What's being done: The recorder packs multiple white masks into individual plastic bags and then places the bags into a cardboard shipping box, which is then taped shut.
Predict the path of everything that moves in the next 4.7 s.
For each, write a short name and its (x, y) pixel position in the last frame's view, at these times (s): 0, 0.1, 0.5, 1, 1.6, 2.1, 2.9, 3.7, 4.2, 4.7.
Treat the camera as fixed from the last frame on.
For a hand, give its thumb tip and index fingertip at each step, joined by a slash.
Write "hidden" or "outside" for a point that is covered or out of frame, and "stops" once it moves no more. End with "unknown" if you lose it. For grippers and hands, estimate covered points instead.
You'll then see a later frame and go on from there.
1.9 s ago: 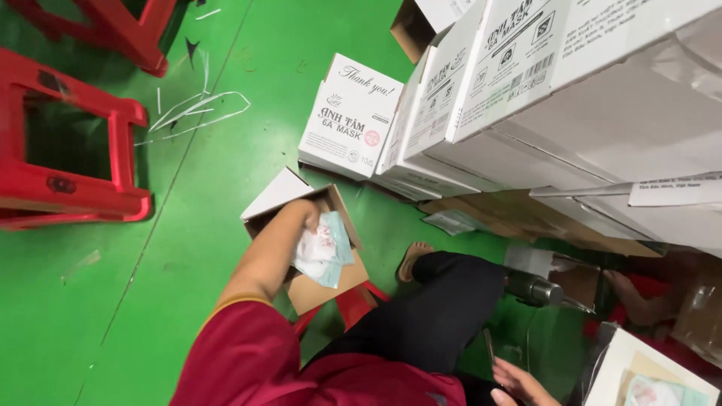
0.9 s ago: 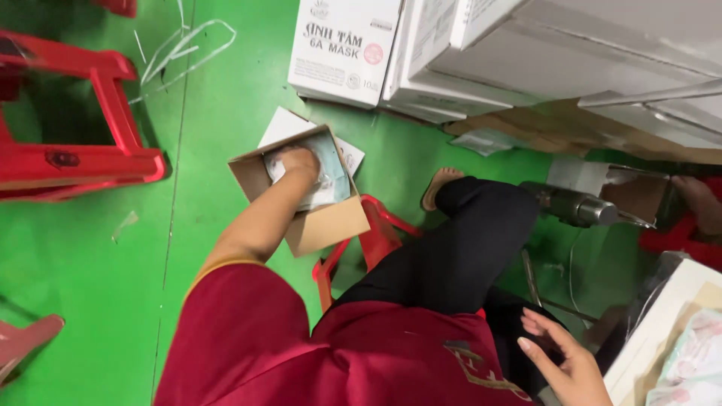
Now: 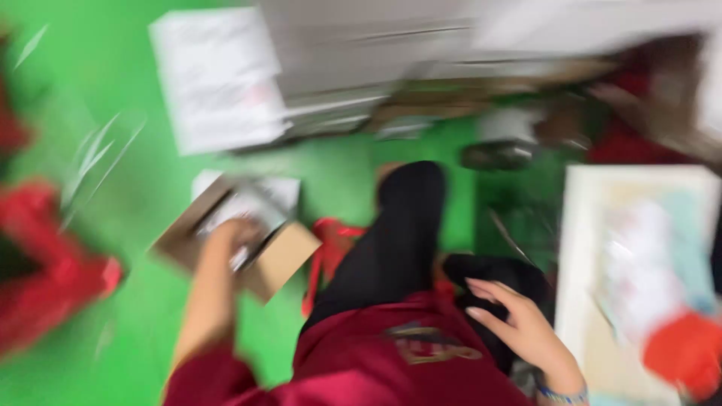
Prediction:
bunch of teal bags of masks: (652, 259) (652, 259) (677, 263) (470, 270) (259, 210) (261, 201) hidden hidden hidden hidden
stack of white masks: hidden outside outside hidden hidden hidden outside (627, 305) (562, 304) (545, 311)
left hand: (253, 272)/(254, 266) (236, 265)/(242, 260) (675, 231)/(674, 186) (418, 287)/(425, 251) (245, 210)/(239, 205) (235, 200)/(232, 195) outside (708, 368)/outside (614, 347)/(679, 339) (597, 373)/(651, 343)
right hand: (473, 312)/(471, 280) (506, 314)/(506, 288) (652, 307)/(680, 324) (536, 379)/(550, 332) (480, 307)/(476, 282) (523, 345)/(526, 315) outside outside (618, 384)/(650, 355) (580, 354)/(636, 343)

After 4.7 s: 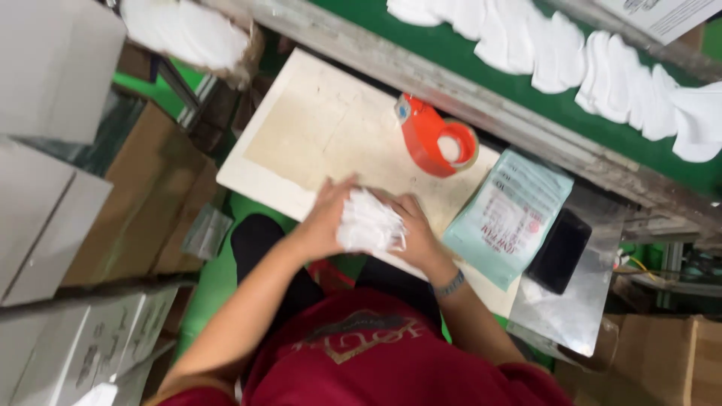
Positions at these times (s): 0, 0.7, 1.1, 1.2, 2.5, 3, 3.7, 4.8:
stack of white masks: (368, 222) (369, 214) (376, 211) (377, 214) (453, 310) (433, 227) (425, 260) (337, 158)
teal printed zip bag: (508, 218) (508, 218) (508, 218) (508, 218) (517, 209) (524, 234) (411, 268) (325, 149)
left hand: (369, 253)/(365, 194) (361, 225)/(371, 183) (373, 223)/(380, 183) (368, 225)/(377, 189) (440, 308)/(447, 283) (429, 218)/(431, 206) (400, 273)/(418, 274) (366, 82)/(360, 60)
right hand: (371, 243)/(376, 196) (386, 237)/(391, 188) (389, 219)/(385, 200) (383, 218)/(380, 191) (486, 247)/(479, 226) (479, 228)/(487, 202) (390, 305)/(380, 274) (459, 74)/(471, 46)

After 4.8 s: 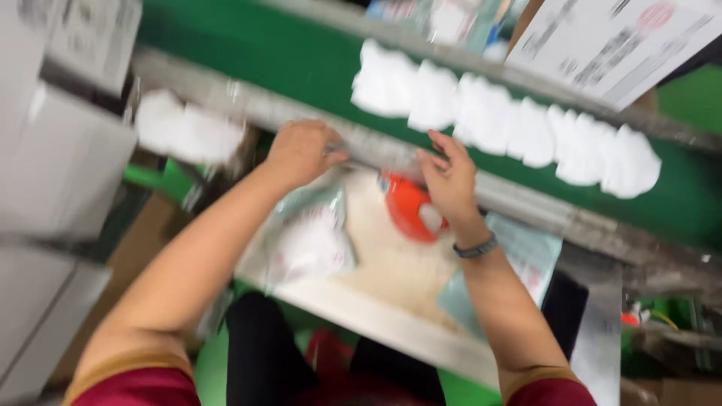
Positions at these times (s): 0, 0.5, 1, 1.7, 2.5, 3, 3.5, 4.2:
stack of white masks: (389, 81) (432, 90) (382, 269) (369, 296) (410, 307) (397, 321) (401, 329) (452, 375)
teal printed zip bag: (513, 265) (513, 265) (513, 265) (513, 265) (513, 265) (513, 265) (513, 265) (498, 270)
left hand: (339, 164)/(333, 146) (435, 103)/(404, 70) (372, 298)/(373, 271) (361, 318)/(357, 298) (391, 334)/(392, 273) (382, 321)/(394, 294) (360, 310)/(370, 297) (434, 373)/(451, 332)
right hand: (419, 154)/(427, 130) (421, 128)/(434, 119) (522, 300)/(564, 298) (530, 290)/(580, 311) (393, 331)/(414, 284) (404, 332)/(412, 300) (401, 332)/(410, 296) (473, 316)/(477, 322)

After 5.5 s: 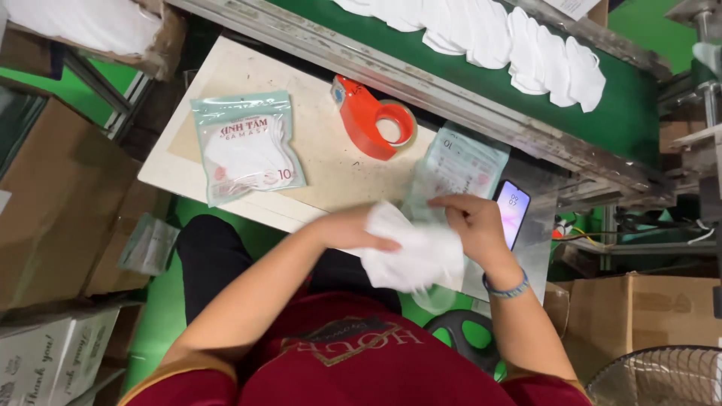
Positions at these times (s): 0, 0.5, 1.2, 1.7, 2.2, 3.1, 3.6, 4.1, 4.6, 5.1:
stack of white masks: (412, 250) (353, 221) (377, 228) (369, 264) (356, 256) (346, 254) (344, 259) (335, 250) (265, 123) (272, 117)
teal printed zip bag: (453, 186) (419, 184) (364, 237) (363, 251) (353, 247) (344, 245) (342, 250) (332, 241) (263, 115) (301, 96)
left hand: (396, 250)/(405, 224) (353, 217)/(346, 207) (368, 244)/(380, 244) (351, 241)/(335, 201) (332, 250)/(321, 220) (323, 244)/(313, 224) (335, 241)/(332, 235) (295, 235)/(283, 233) (275, 155)/(234, 112) (416, 30)/(387, 16)
right hand: (448, 208)/(435, 200) (405, 196)/(406, 165) (342, 276)/(335, 234) (372, 236)/(364, 226) (385, 222)/(380, 218) (385, 224)/(381, 215) (364, 232)/(356, 218) (379, 206)/(377, 202) (281, 164)/(302, 125) (481, 58)/(511, 49)

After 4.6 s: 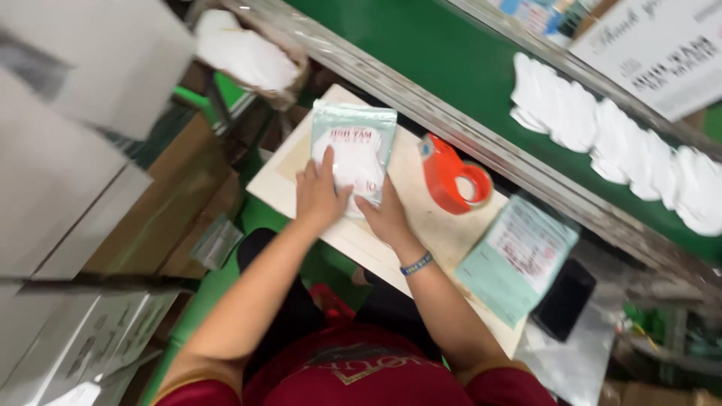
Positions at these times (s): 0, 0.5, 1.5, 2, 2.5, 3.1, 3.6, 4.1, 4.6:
stack of white masks: (352, 161) (358, 157) (372, 148) stops
teal printed zip bag: (353, 155) (369, 142) stops
stack of white masks: (547, 99) (547, 99) (448, 246) (428, 267) (429, 287) (451, 301) (439, 330) (446, 334) (452, 315)
teal printed zip bag: (519, 257) (519, 257) (519, 257) (519, 257) (519, 257) (519, 257) (505, 256) (499, 258) (524, 250)
left hand: (351, 189)/(327, 147) (502, 105)/(475, 88) (416, 250)/(421, 225) (417, 292)/(427, 231) (405, 284)/(427, 257) (431, 305)/(437, 284) (434, 331)/(434, 300) (441, 334)/(449, 307) (444, 315)/(453, 299)
right hand: (355, 197)/(379, 167) (559, 137)/(591, 135) (456, 279)/(456, 238) (417, 294)/(447, 238) (425, 300)/(435, 267) (476, 300)/(477, 287) (479, 294)/(481, 282) (480, 291)/(485, 288) (500, 269)/(489, 256)

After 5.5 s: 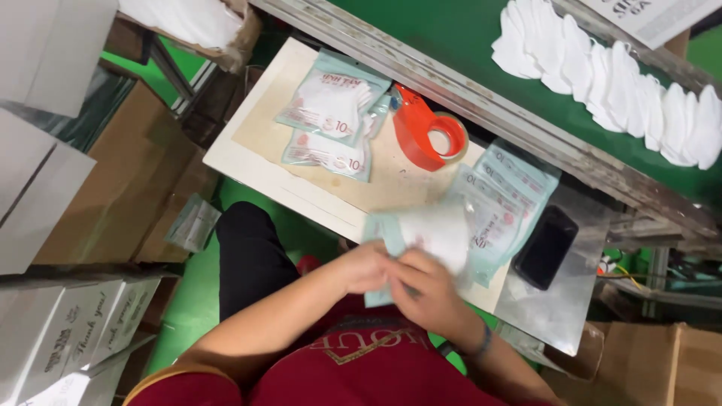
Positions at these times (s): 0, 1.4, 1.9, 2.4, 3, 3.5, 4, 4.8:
stack of white masks: (431, 237) (342, 118) (365, 147) outside outside hidden hidden hidden
teal printed zip bag: (417, 246) (343, 106) (362, 133) outside outside hidden hidden hidden
stack of white masks: (539, 45) (539, 45) (539, 45) (539, 45) (539, 45) (539, 45) (563, 37) (527, 44)
left hand: (406, 254)/(421, 238) (332, 93)/(303, 76) (344, 126)/(308, 127) outside outside outside (431, 109)/(418, 93) (516, 81)/(513, 18)
right hand: (391, 277)/(381, 258) (357, 93)/(359, 91) (378, 127)/(387, 123) (259, 355)/(213, 321) (273, 302)/(254, 290) (302, 313)/(288, 286) (558, 64)/(584, 53) (540, 69)/(534, 50)

